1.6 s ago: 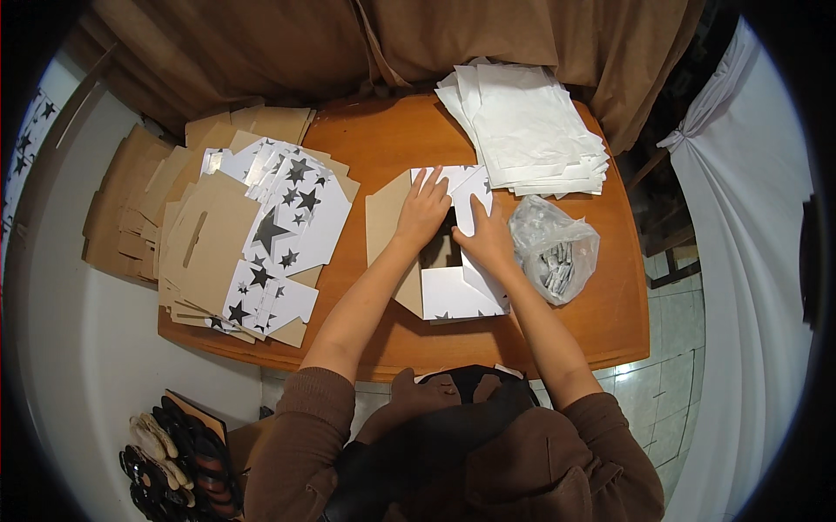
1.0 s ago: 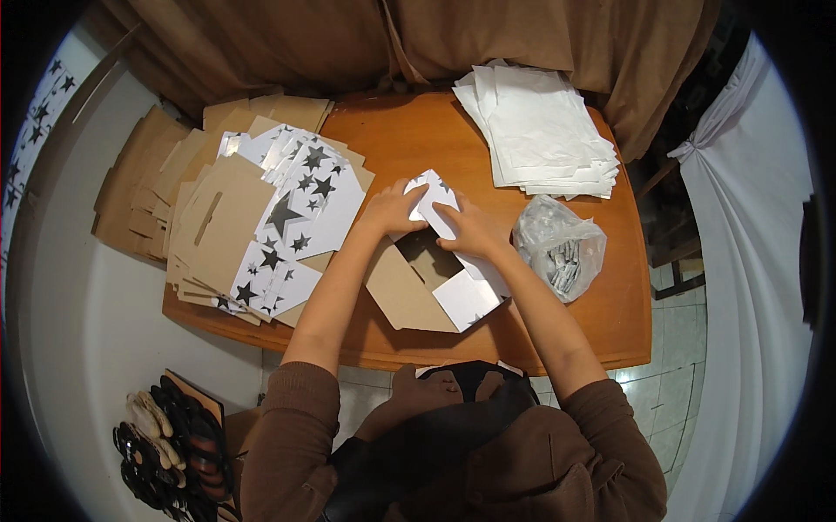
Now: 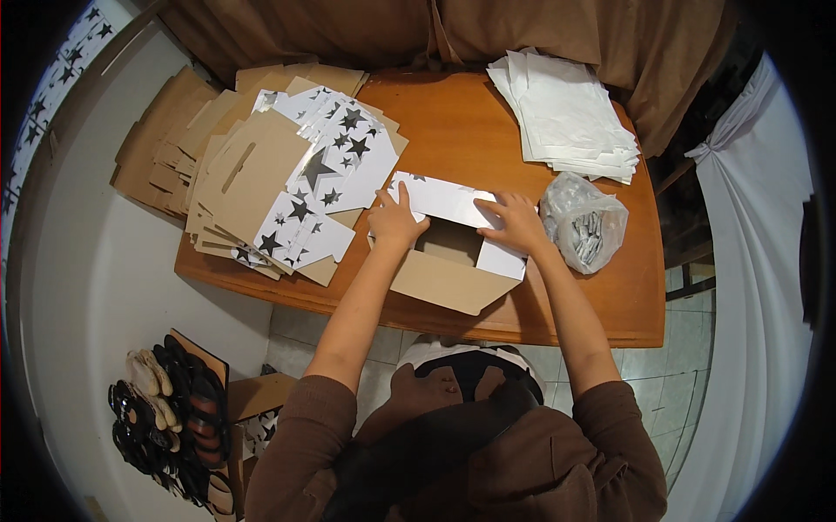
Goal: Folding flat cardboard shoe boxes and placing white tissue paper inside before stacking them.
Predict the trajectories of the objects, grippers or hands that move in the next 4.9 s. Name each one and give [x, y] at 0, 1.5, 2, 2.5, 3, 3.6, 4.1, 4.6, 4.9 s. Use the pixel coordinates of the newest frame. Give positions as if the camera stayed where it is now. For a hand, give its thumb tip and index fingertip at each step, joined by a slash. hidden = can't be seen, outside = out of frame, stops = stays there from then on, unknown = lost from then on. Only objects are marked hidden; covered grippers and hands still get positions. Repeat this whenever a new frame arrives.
star-patterned cardboard shoe box: [451, 241] [462, 227] [463, 225] [459, 164] [467, 176] [473, 177] [470, 165] [450, 204] [462, 201]
left hand: [426, 223]/[396, 185] [431, 258]/[434, 227] [423, 217]/[416, 185] [374, 113]/[390, 125] [404, 192]/[390, 171] [418, 182]/[399, 160] [469, 230]/[449, 183] [393, 196]/[390, 178] [407, 177]/[394, 147]
right hand: [483, 233]/[479, 201] [480, 274]/[489, 240] [517, 242]/[536, 215] [545, 177]/[544, 165] [530, 224]/[543, 204] [531, 183]/[542, 181] [451, 214]/[458, 185] [514, 190]/[507, 179] [483, 247]/[460, 217]

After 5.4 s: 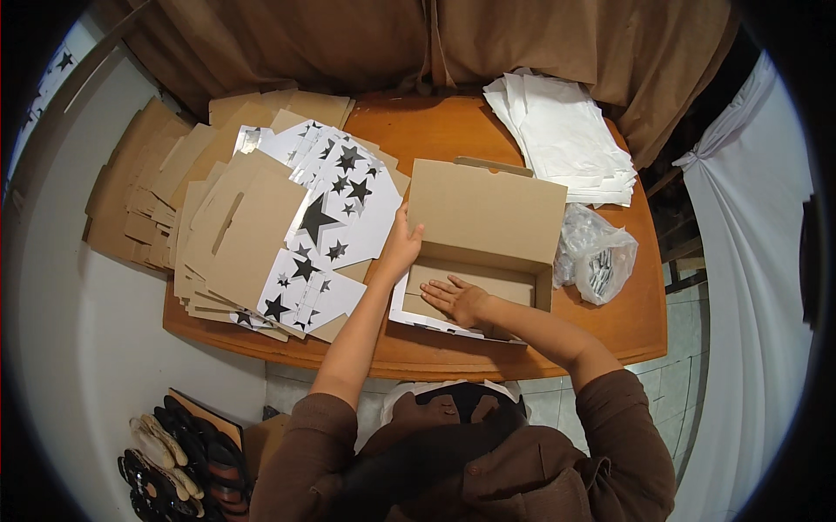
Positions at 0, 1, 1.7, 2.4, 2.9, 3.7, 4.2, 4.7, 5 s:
star-patterned cardboard shoe box: [478, 261] [481, 261] [476, 266] [475, 248] [479, 251] [472, 248] [472, 249] [469, 244] [465, 239]
left hand: [422, 227]/[412, 204] [403, 278]/[398, 273] [394, 304]/[391, 309] [412, 325]/[415, 314] [459, 332]/[466, 305] [539, 296]/[539, 287] [518, 310]/[523, 304] [545, 301]/[535, 300] [544, 302]/[533, 300]
right hand: [443, 320]/[424, 296] [450, 280]/[433, 270] [409, 277]/[399, 265] [448, 326]/[437, 316] [534, 332]/[531, 315] [555, 292]/[549, 280] [558, 299]/[548, 294] [545, 278]/[534, 277] [545, 276]/[535, 275]

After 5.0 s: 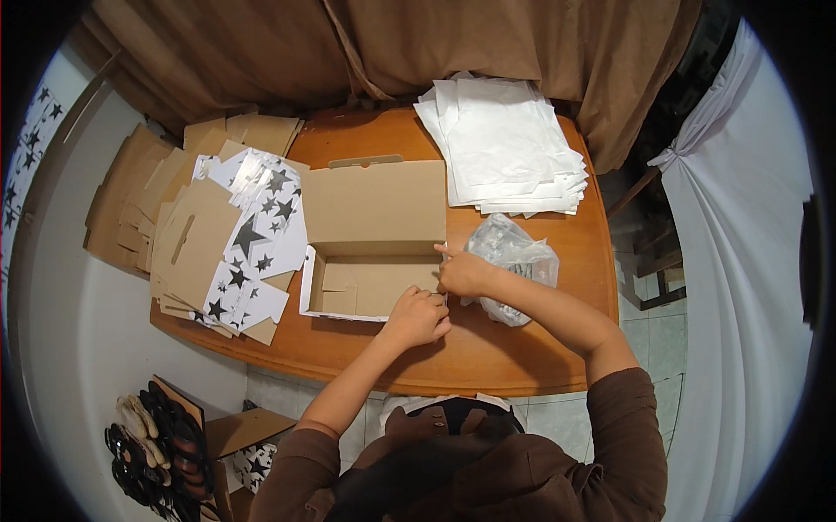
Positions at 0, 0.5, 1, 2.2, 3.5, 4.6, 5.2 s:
white tissue paper sheet: [502, 141] [503, 143] [500, 148] [385, 197] [399, 269] [407, 276] [383, 284]
left hand: [448, 320]/[437, 317] [496, 204]/[494, 199] [494, 179]/[496, 160] [315, 222]/[317, 214] [396, 297]/[396, 250] [342, 284]/[350, 258] [445, 289]/[447, 270]
right hand: [460, 292]/[451, 291] [513, 191]/[505, 175] [517, 176]/[512, 173] [476, 209]/[475, 191] [415, 294]/[405, 255] [466, 289]/[457, 252] [457, 283]/[456, 278]

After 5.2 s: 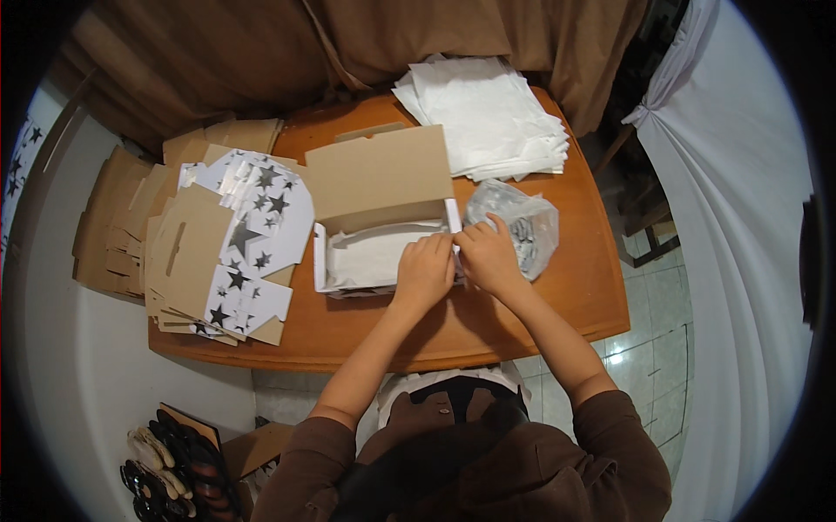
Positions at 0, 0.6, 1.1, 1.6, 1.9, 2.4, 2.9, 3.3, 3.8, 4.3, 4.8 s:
star-patterned cardboard shoe box: [384, 219] [386, 223] [386, 223] [387, 221] [393, 224] [396, 239] [388, 239] stops
small silica gel packet: hidden hidden [516, 235] [377, 244] [354, 270] stops
left hand: [451, 254]/[451, 234] [501, 266]/[500, 252] [498, 267]/[502, 254] [367, 282]/[367, 269] [327, 272]/[322, 268] [328, 292]/[327, 300] [326, 294]/[318, 274] [352, 297]/[351, 279] [368, 305]/[369, 289] [385, 311]/[388, 294] [381, 309]/[385, 301]
right hand: [462, 246]/[460, 242] [504, 246]/[511, 242] [516, 238]/[513, 238] [401, 238]/[405, 215] [385, 265]/[381, 260] [318, 240]/[309, 237] [346, 249]/[340, 246] [358, 298]/[357, 301] [402, 300]/[399, 290] [406, 312]/[406, 310] [417, 280]/[417, 274]

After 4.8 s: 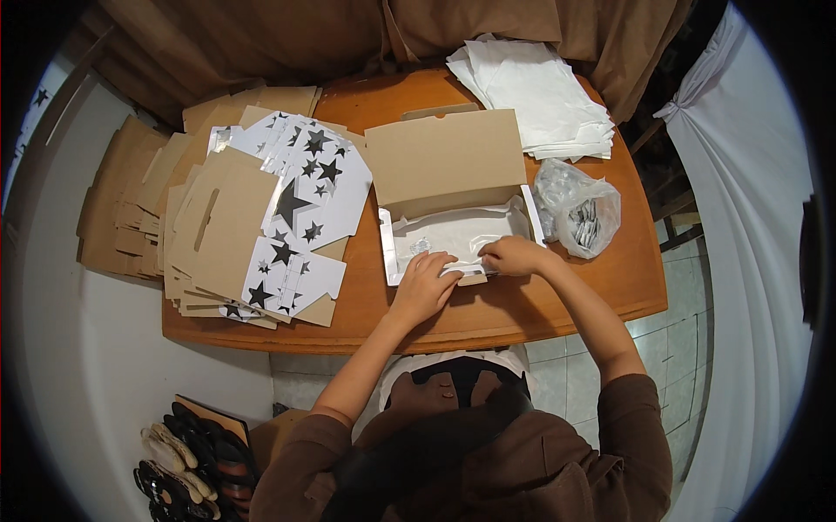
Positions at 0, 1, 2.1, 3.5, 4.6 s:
star-patterned cardboard shoe box: [455, 209] [455, 211] [454, 207] [459, 228] [458, 230]
left hand: [453, 283]/[458, 274] [459, 271]/[454, 261] [431, 176]/[430, 159] [426, 274]/[436, 247] [433, 281]/[432, 271]
right hand: [487, 254]/[484, 249] [489, 263]/[478, 266] [466, 123]/[460, 103] [496, 264]/[476, 248] [501, 272]/[497, 261]

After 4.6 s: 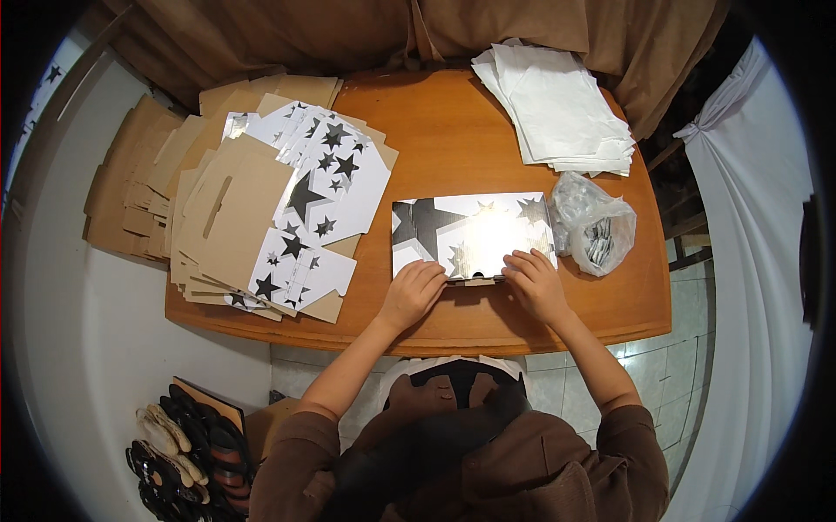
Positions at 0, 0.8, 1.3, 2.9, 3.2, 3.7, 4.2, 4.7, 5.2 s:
star-patterned cardboard shoe box: [473, 238] [474, 238] [474, 238] [466, 233] [478, 214] [479, 209] [507, 187] [421, 219] hidden
left hand: [443, 287]/[443, 276] [470, 291]/[467, 286] [465, 292]/[471, 283] [475, 270]/[479, 232] [437, 224]/[429, 188] [453, 297]/[433, 244] [476, 229]/[503, 158] [424, 289]/[446, 236] unknown
right hand: [512, 283]/[509, 272] [495, 297]/[491, 289] [492, 294]/[490, 283] [508, 210]/[507, 198] [515, 237]/[527, 221] [514, 251]/[517, 230] [527, 223]/[551, 151] [477, 252]/[439, 216] unknown

